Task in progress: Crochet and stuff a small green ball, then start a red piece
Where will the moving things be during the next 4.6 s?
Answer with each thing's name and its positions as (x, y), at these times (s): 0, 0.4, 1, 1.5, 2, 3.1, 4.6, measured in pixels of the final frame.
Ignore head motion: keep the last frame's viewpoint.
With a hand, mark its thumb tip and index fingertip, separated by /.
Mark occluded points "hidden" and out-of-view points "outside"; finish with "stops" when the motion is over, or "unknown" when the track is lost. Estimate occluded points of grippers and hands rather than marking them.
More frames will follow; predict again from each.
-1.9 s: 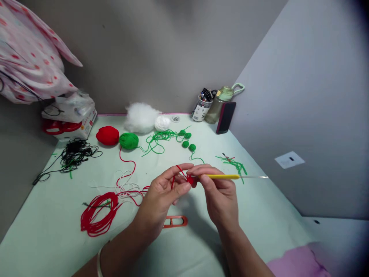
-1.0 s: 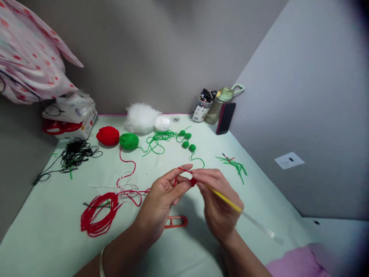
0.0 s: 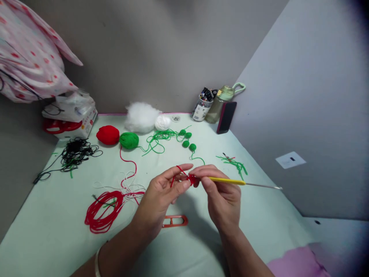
yellow-handled crochet hook: (228, 182) (236, 181) (226, 194) (232, 179) (230, 202) (231, 173) (237, 176)
small red crochet piece: (194, 180) (186, 178) (187, 179) (193, 180) (190, 182) (185, 177) (186, 178)
left hand: (193, 179)/(193, 166) (188, 174)/(188, 164) (189, 175)/(190, 166) (191, 175)/(191, 163) (190, 177)/(186, 160) (184, 170)/(183, 161) (187, 173)/(188, 174)
right hand: (201, 176)/(193, 177) (212, 176)/(205, 176) (202, 180)/(194, 177) (206, 177)/(199, 176) (198, 188)/(188, 185) (215, 170)/(206, 172) (214, 173)/(207, 174)

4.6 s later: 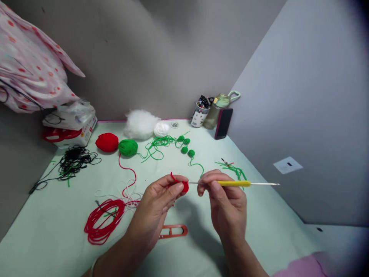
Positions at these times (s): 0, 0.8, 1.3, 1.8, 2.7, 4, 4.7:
yellow-handled crochet hook: (234, 184) (219, 176) hidden hidden (249, 183) (210, 175) (215, 175)
small red crochet piece: (184, 187) (205, 196) (311, 195) (288, 184) (265, 196) (202, 199) (207, 198)
loose coil of red yarn tangled with white strands: (105, 221) (105, 221) hidden hidden (91, 172) stops
left hand: (185, 182)/(186, 182) (187, 189)/(188, 177) unknown
right hand: (212, 181)/(205, 183) (214, 175)/(207, 184) (286, 184)/(278, 176) (278, 175)/(288, 171) (256, 173)/(262, 180) (187, 179)/(186, 187) (192, 179)/(191, 186)

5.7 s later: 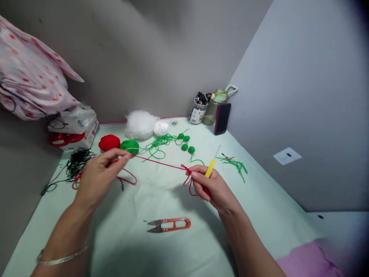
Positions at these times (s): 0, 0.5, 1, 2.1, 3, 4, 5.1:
yellow-handled crochet hook: (210, 168) (210, 172) (220, 184) (221, 201) (217, 180) (213, 179) (216, 182)
small red crochet piece: (206, 192) (202, 184) (203, 198) (196, 190) (191, 181) (194, 186) (191, 183)
left hand: (131, 156)/(130, 159) (156, 163)/(153, 170) (148, 152)/(160, 170) (197, 179)/(194, 168) (189, 178)/(186, 158) (193, 184)/(190, 164) (190, 181)/(186, 167)
right hand: (190, 171)/(187, 175) (207, 161)/(194, 162) (215, 173)/(205, 178) (213, 192)/(192, 167) (192, 177)/(194, 176) (196, 184)/(197, 182) (189, 184)/(195, 182)

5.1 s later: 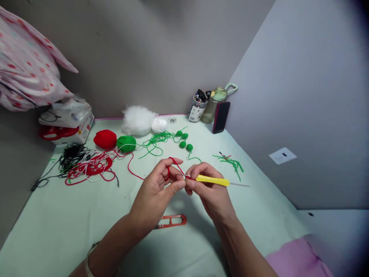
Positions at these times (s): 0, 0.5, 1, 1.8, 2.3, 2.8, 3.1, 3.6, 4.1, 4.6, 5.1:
yellow-handled crochet hook: (213, 180) (213, 180) (215, 179) (208, 191) (210, 185) (209, 186) (206, 189) (205, 187) (203, 185) stops
small red crochet piece: (188, 180) (188, 184) (197, 182) (185, 177) (186, 180) (185, 177) (182, 182) (182, 179) (181, 183) (181, 179) (181, 180)
left hand: (187, 178)/(183, 164) (187, 181)/(188, 176) (185, 177)/(185, 172) (182, 177)/(176, 159) (184, 179)/(179, 159) (178, 175)/(174, 157) (175, 180)/(178, 161) (175, 179)/(176, 158) (174, 179)/(177, 158) (172, 175)/(175, 155) (167, 170)/(172, 155)
right hand: (186, 181)/(192, 180) (190, 184)/(195, 182) (199, 178)/(200, 178) (182, 181)/(189, 176) (184, 180)/(191, 178) (185, 176)/(191, 176) (180, 180)/(186, 180) stops

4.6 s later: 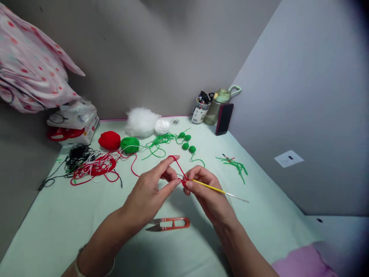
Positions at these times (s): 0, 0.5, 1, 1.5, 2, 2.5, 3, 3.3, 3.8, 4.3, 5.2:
yellow-handled crochet hook: (209, 186) (209, 187) (210, 184) (210, 189) (209, 196) (215, 191) (217, 195) (218, 196) (217, 202) (219, 192) (226, 174)
small red crochet piece: (185, 182) (185, 182) (186, 179) (186, 188) (181, 194) (189, 177) (189, 178) (191, 180) (192, 180) (190, 178) (191, 183)
left hand: (176, 177)/(178, 157) (171, 172)/(176, 157) (177, 177)/(179, 161) (123, 147)/(124, 155) (90, 144)/(123, 189) (172, 173)/(181, 162) (181, 180)/(187, 159) (187, 182)/(183, 159) (191, 177)/(186, 161) (186, 176)/(181, 155) (189, 178)/(186, 160)
right hand: (184, 182)/(190, 181) (183, 182)/(190, 182) (186, 178)/(192, 179) (186, 188)/(192, 186) (180, 196)/(187, 193) (190, 177)/(195, 178) (190, 179)/(196, 180) (192, 179)/(197, 181) (192, 182)/(196, 183) (195, 180)/(197, 177) (213, 173)/(204, 177)

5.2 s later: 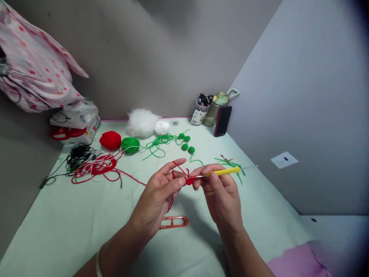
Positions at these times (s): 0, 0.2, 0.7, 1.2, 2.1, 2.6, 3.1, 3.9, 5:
yellow-handled crochet hook: (223, 172) (230, 187) (237, 191) (231, 187) (227, 202) (213, 215) (229, 174) (224, 201) (225, 191)
right hand: (211, 171)/(202, 175) (206, 181)/(197, 181) (210, 183)/(201, 181) (204, 181)/(197, 180) (197, 185)/(190, 182) (194, 187)/(186, 180) (210, 174)/(201, 174) (197, 181)/(190, 176) (196, 183)/(189, 179)

